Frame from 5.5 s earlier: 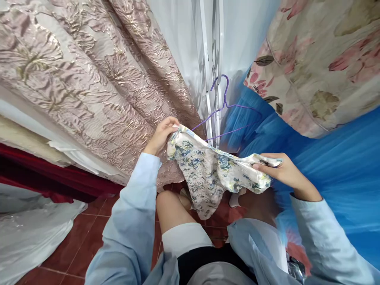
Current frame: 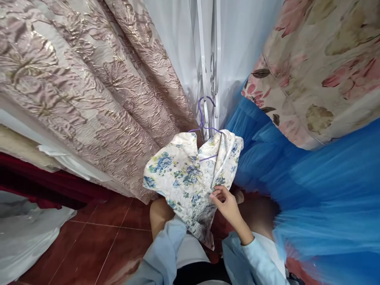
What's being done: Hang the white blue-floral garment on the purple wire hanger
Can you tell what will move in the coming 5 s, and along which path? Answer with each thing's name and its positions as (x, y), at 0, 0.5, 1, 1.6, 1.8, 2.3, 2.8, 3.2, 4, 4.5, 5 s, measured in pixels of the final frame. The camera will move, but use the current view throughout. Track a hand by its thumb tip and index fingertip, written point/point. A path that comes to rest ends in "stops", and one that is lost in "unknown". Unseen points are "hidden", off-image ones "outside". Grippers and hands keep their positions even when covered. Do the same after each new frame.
white blue-floral garment: (193, 178) (191, 176) (197, 174) (212, 163) (205, 160) (201, 165) (202, 167) (202, 167) (192, 166) (203, 201) (230, 204)
right hand: (212, 194)/(214, 190) (208, 190)/(209, 191) (209, 196)/(210, 200) (202, 193)/(205, 203) (199, 162)/(201, 170) (204, 149)/(203, 153) (202, 150)/(206, 157) (199, 152)/(205, 159) (196, 175)/(198, 173) (196, 210)/(202, 210) (251, 183)/(260, 188)

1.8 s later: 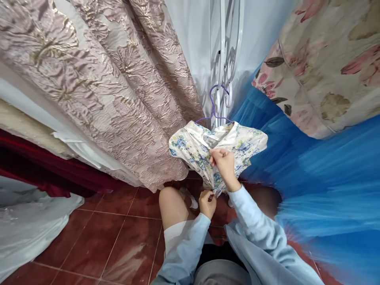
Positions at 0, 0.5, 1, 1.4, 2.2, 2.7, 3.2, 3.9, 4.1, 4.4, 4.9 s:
white blue-floral garment: (214, 150) (212, 154) (214, 155) (213, 154) (201, 156) (215, 187) (241, 188) (231, 160) (221, 161) (217, 155) (218, 152)
left hand: (215, 193)/(215, 199) (206, 172)/(205, 165) (213, 136)/(214, 139) (211, 136)/(211, 138) (150, 152)/(157, 156) (207, 180)/(214, 180) (206, 184)/(203, 185) (202, 188)/(205, 181) (183, 163)/(186, 166) (180, 138)/(180, 141) (191, 112)/(188, 107)
right hand: (210, 151)/(211, 159) (217, 137)/(216, 141) (215, 139)/(218, 145) (211, 141)/(215, 148) (205, 164)/(206, 163) (208, 194)/(213, 195) (264, 168)/(272, 173) (244, 128)/(245, 127) (247, 129)/(246, 125) (243, 126)/(245, 125) (244, 128)/(242, 127)

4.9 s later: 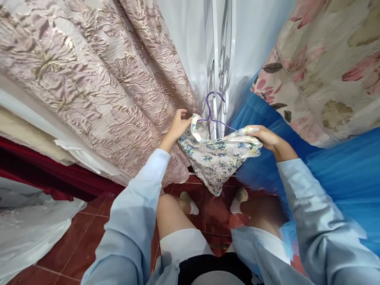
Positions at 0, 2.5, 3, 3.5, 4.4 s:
white blue-floral garment: (217, 158) (213, 172) (215, 164) (217, 164) (226, 155)
purple wire hanger: (211, 127) hidden (229, 129) stops
right hand: (243, 135)/(241, 133) (234, 189)/(230, 188) (221, 195)/(223, 202) (222, 194)/(224, 205) (221, 201)/(224, 207)

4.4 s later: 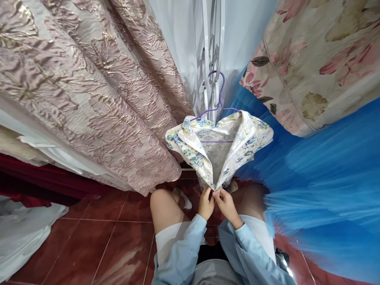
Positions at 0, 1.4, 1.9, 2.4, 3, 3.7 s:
white blue-floral garment: (217, 148) (217, 152) (213, 145) (230, 149) (239, 159) (239, 201)
left hand: (213, 194)/(216, 191) (219, 124)/(216, 127) (151, 117)/(156, 120) (196, 150)/(197, 155) (239, 184)/(252, 186) unknown
right hand: (213, 192)/(215, 198) (218, 127)/(222, 134) (212, 173)/(213, 177) (202, 178)/(205, 165) (220, 201)/(217, 195) (261, 194)/(264, 198)

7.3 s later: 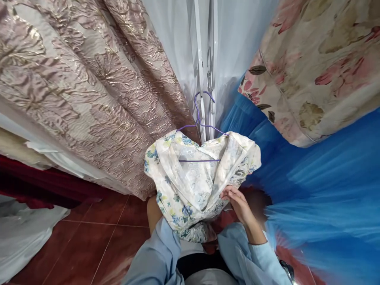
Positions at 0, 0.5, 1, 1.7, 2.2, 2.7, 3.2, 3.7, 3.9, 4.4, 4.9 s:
white blue-floral garment: (200, 178) (215, 168) (211, 169) (216, 160) (214, 160) (207, 164) (200, 156) (200, 167) (205, 172) (217, 208) (218, 194)
right hand: (228, 194)/(223, 194) (207, 193)/(209, 196) (205, 193)/(209, 200) (204, 185)/(207, 197) (200, 134)/(201, 143) (204, 144)/(205, 151) (205, 172)/(206, 178) (182, 174)/(185, 166) (183, 181)/(187, 170) (218, 200)/(222, 204) unknown

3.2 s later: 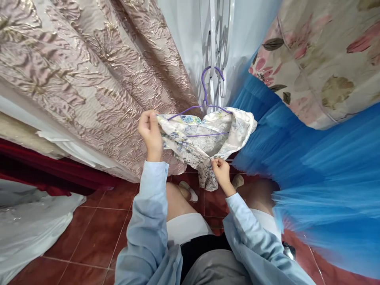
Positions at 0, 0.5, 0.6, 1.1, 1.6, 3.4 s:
white blue-floral garment: (208, 142) (207, 154) (212, 159) (226, 192) (227, 179) (210, 157)
left hand: (152, 114)/(156, 117) (185, 151)/(187, 155) (196, 157)/(197, 160) (222, 189)/(223, 185) (189, 179)/(186, 183) (167, 150)/(165, 152)
right hand: (212, 159)/(213, 166) (190, 161)/(192, 153) (191, 168)/(195, 158) (228, 184)/(233, 188) unknown

